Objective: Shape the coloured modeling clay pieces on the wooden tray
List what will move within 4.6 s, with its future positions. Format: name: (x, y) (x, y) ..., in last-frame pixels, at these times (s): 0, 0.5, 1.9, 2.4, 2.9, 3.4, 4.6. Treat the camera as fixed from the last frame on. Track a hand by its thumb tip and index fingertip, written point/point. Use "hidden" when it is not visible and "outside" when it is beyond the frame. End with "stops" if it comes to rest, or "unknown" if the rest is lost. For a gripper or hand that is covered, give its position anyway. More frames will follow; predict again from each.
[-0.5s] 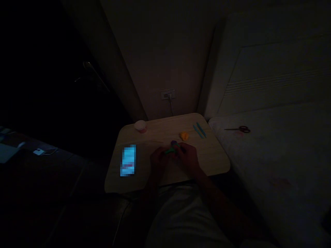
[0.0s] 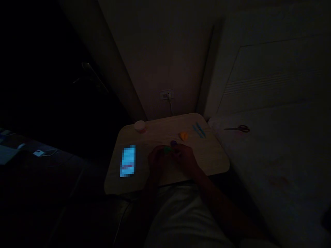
green modeling clay: (167, 149) (174, 144) (171, 152) (171, 153) (170, 149) stops
left hand: (164, 151)/(164, 149) (165, 153)/(159, 144) (171, 153)/(170, 150) (167, 153)/(168, 155) (166, 150)/(163, 149) (171, 153)/(169, 151) (168, 150)/(164, 147)
right hand: (171, 153)/(170, 153) (177, 148)/(174, 144) (172, 155)/(169, 152) (173, 155)/(174, 157) (173, 148)/(173, 154) (171, 151)/(172, 145) (170, 153)/(165, 147)

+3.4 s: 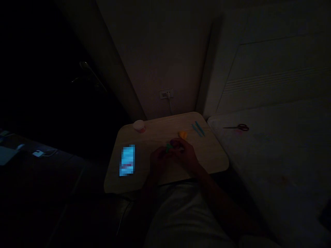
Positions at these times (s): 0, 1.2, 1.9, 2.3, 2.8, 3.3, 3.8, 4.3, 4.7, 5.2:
green modeling clay: (168, 147) (168, 148) (170, 145) (169, 150) (172, 145) (172, 147) (168, 149) (168, 154) (170, 151) (171, 149)
left hand: (171, 152)/(169, 150) (167, 149)/(163, 146) (163, 150)/(161, 144) (166, 152)/(162, 143) (170, 153)/(166, 143) (172, 153)/(167, 142) (171, 152)/(171, 149) (168, 151)/(169, 151) (165, 150)/(165, 143) (172, 155)/(171, 145)
right hand: (170, 150)/(171, 145) (169, 153)/(164, 146) (175, 147)/(172, 145) (172, 151)/(167, 151) (176, 146)/(174, 144) (174, 148)/(178, 144) (172, 148)/(174, 148) (167, 158)/(162, 148) (169, 154)/(167, 148) (171, 149)/(171, 152)

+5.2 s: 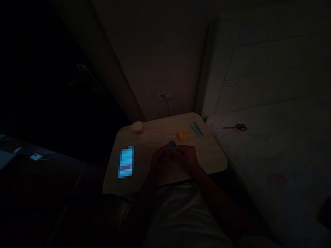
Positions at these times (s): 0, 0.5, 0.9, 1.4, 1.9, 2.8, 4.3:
left hand: (171, 156)/(169, 146) (166, 152)/(166, 151) (167, 153)/(166, 156) (167, 154)/(171, 145) (167, 153)/(169, 151) (173, 158)/(173, 147) (171, 154)/(172, 150)
right hand: (170, 150)/(170, 153) (168, 151)/(168, 158) (166, 153)/(169, 157) (171, 150)/(166, 149) (168, 156)/(163, 148) (169, 154)/(168, 156) (171, 149)/(170, 158)

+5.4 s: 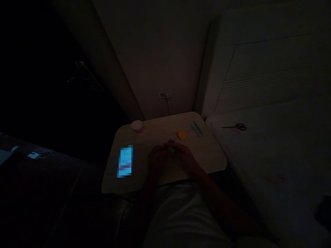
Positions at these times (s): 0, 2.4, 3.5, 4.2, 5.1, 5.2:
green modeling clay: (172, 150) hidden (172, 147) (171, 148) (168, 134) (167, 134)
left hand: (169, 153)/(170, 154) (155, 132)/(170, 123) (170, 146)/(170, 141) (169, 147)/(165, 144) (157, 154)/(157, 148) (156, 154)/(157, 151)

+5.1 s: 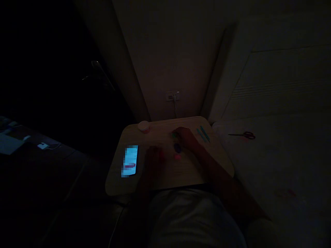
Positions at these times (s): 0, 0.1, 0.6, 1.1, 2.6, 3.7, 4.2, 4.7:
orange modeling clay: hidden hidden hidden hidden hidden hidden (164, 136) (157, 139)
red modeling clay: (161, 156) (160, 156) (160, 152) (164, 149) (159, 151) (161, 151) (159, 152) (157, 152)
left hand: (162, 156)/(162, 150) (161, 156)/(162, 153) (164, 149)/(164, 156) (165, 147)/(166, 146) (157, 149)/(159, 145) (161, 149)/(163, 145) (166, 138)/(164, 138) (159, 140)/(157, 142)
right hand: (176, 134)/(171, 134) (175, 135)/(170, 134) (174, 138)/(173, 137) (176, 137)/(175, 136) (197, 138)/(192, 133) unknown

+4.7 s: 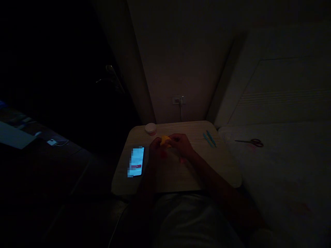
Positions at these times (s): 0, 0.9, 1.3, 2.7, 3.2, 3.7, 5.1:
orange modeling clay: (165, 141) (171, 146) (176, 150) (176, 144) (174, 148) (174, 151) (170, 150)
left hand: (167, 141)/(164, 144) (170, 143)/(170, 146) (178, 150)/(175, 151) (171, 147)/(171, 155) (172, 145)/(173, 151) (169, 145)/(172, 151) (169, 148)/(168, 154)
right hand: (166, 141)/(167, 141) (174, 143)/(177, 147) (175, 146)/(176, 152) (174, 150)/(179, 162) (176, 149)/(183, 162) (177, 151)/(178, 162) (169, 136)/(169, 137)

